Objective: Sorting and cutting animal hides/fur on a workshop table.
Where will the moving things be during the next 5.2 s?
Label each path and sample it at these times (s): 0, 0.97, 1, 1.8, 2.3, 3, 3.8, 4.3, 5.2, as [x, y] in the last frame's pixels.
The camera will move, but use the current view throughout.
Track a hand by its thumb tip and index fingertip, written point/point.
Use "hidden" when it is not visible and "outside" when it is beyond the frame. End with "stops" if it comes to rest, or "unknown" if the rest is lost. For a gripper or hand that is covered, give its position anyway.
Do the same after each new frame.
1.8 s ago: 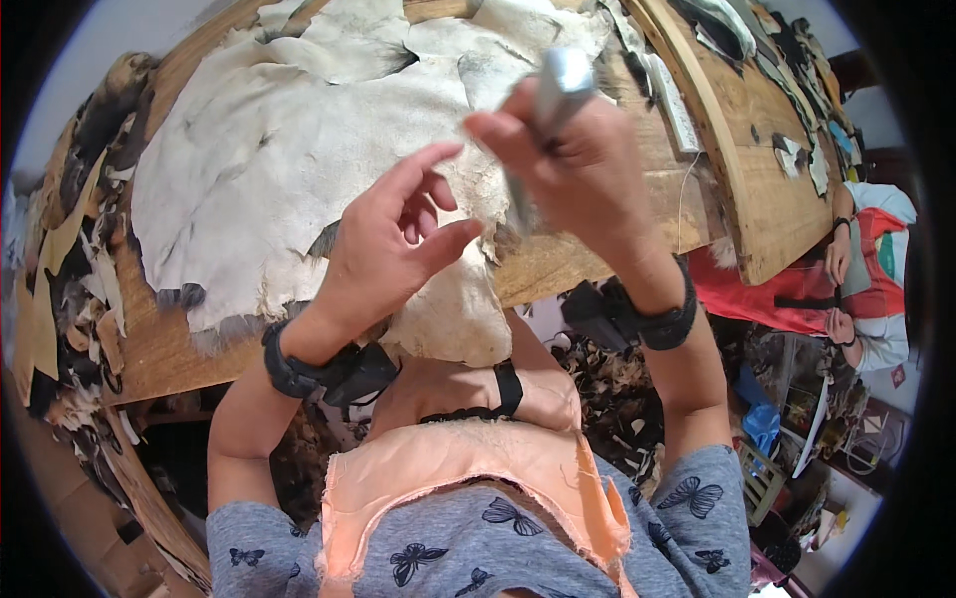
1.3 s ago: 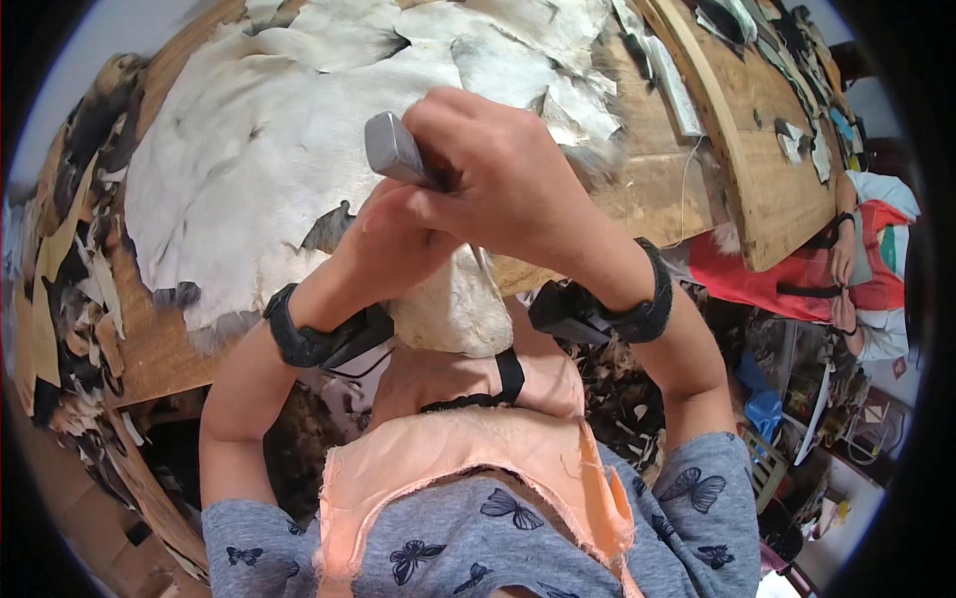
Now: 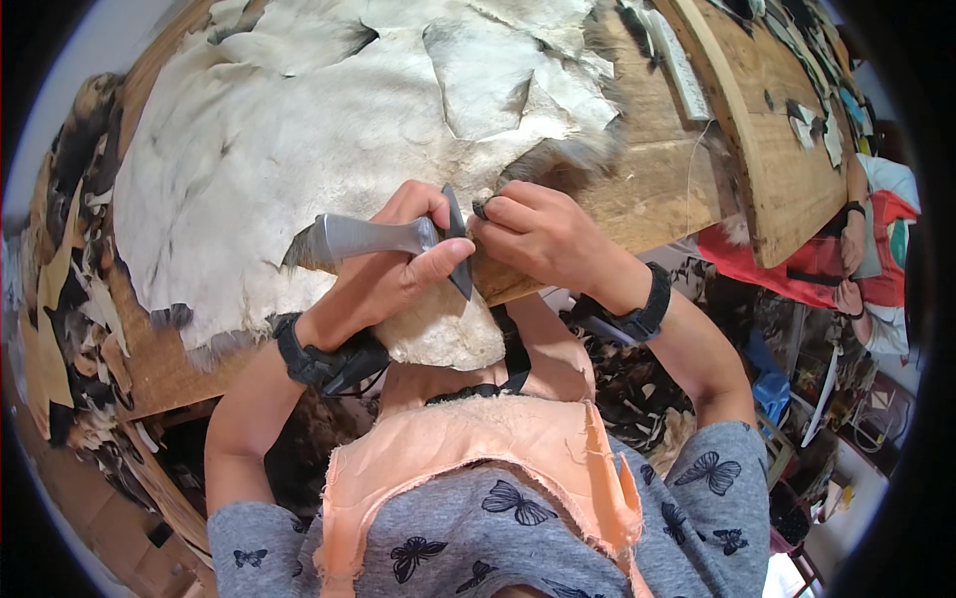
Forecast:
metal crescent-blade knife: [406, 239] [391, 256] [387, 248] [402, 227] [393, 214] [389, 165] [343, 192] [327, 165] [334, 160]
large white animal hide: [299, 157] [298, 154] [296, 154] [296, 153] [294, 149] [290, 144] [272, 149] stops
small gray-brown fur scrap: hidden hidden hidden hidden [501, 166] [491, 186] outside outside outside
left hand: [464, 247]/[440, 227] [420, 245]/[428, 256] [418, 237]/[428, 250] [466, 259]/[441, 215] [462, 246]/[431, 196] [450, 176]/[424, 154] [403, 193]/[379, 176] [385, 137]/[353, 141] [330, 134]/[342, 146]
right hand: [499, 247]/[491, 230] [489, 226]/[489, 218] [490, 227]/[491, 219] [484, 219]/[489, 210] [474, 217]/[474, 214] [505, 193]/[502, 185] outside [448, 38]/[435, 37] [417, 69]/[408, 70]

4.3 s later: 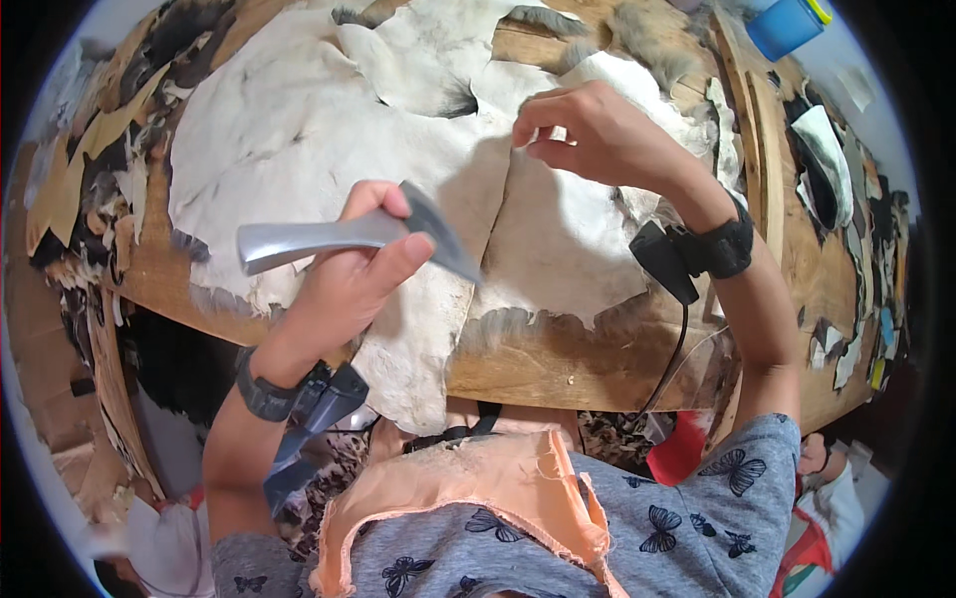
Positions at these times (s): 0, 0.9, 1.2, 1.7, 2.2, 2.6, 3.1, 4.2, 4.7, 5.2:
metal crescent-blade knife: [373, 233] [388, 209] [395, 212] [425, 211] [433, 217] [449, 236] [434, 221] [385, 172] [364, 151] [360, 145]
large white animal hide: [344, 161] [343, 157] [351, 154] [341, 162] [336, 163] [337, 168] [335, 167] [316, 155] [305, 145] [284, 148]
left hand: [431, 239]/[406, 217] [394, 185]/[401, 196] [404, 190]/[408, 199] [455, 195]/[438, 194] [488, 216]/[446, 203] [512, 247]/[462, 215] [488, 218]/[446, 199] [430, 175]/[389, 152] [408, 149]/[370, 130] [393, 132]/[363, 127]
right hand: [540, 146]/[528, 139] [499, 160]/[491, 156] [514, 170]/[507, 169] [518, 188]/[511, 181] [523, 195]/[516, 186] [516, 200]/[514, 187] [512, 193]/[509, 178] [483, 164]/[466, 155] [492, 144]/[459, 133] [515, 124]/[477, 120]

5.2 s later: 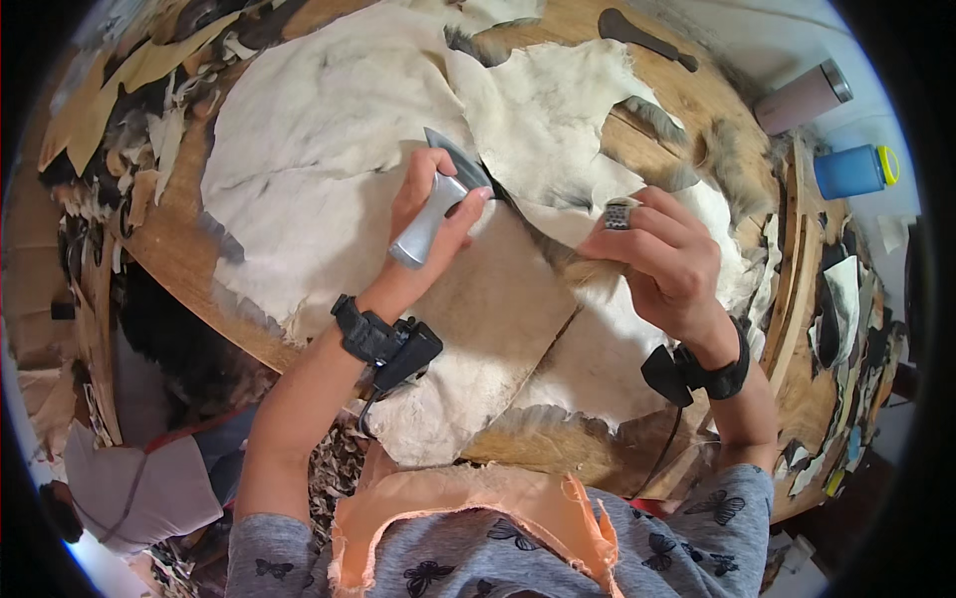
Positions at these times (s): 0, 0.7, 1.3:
metal crescent-blade knife: [444, 194] [578, 320] [708, 284]
large white animal hide: [381, 194] [425, 214] [425, 214]
left hand: [483, 193]/[451, 176] [578, 348]/[580, 334] [516, 326]/[517, 276]
right hand: [619, 247]/[595, 243] [580, 376]/[597, 303] [700, 261]/[707, 248]

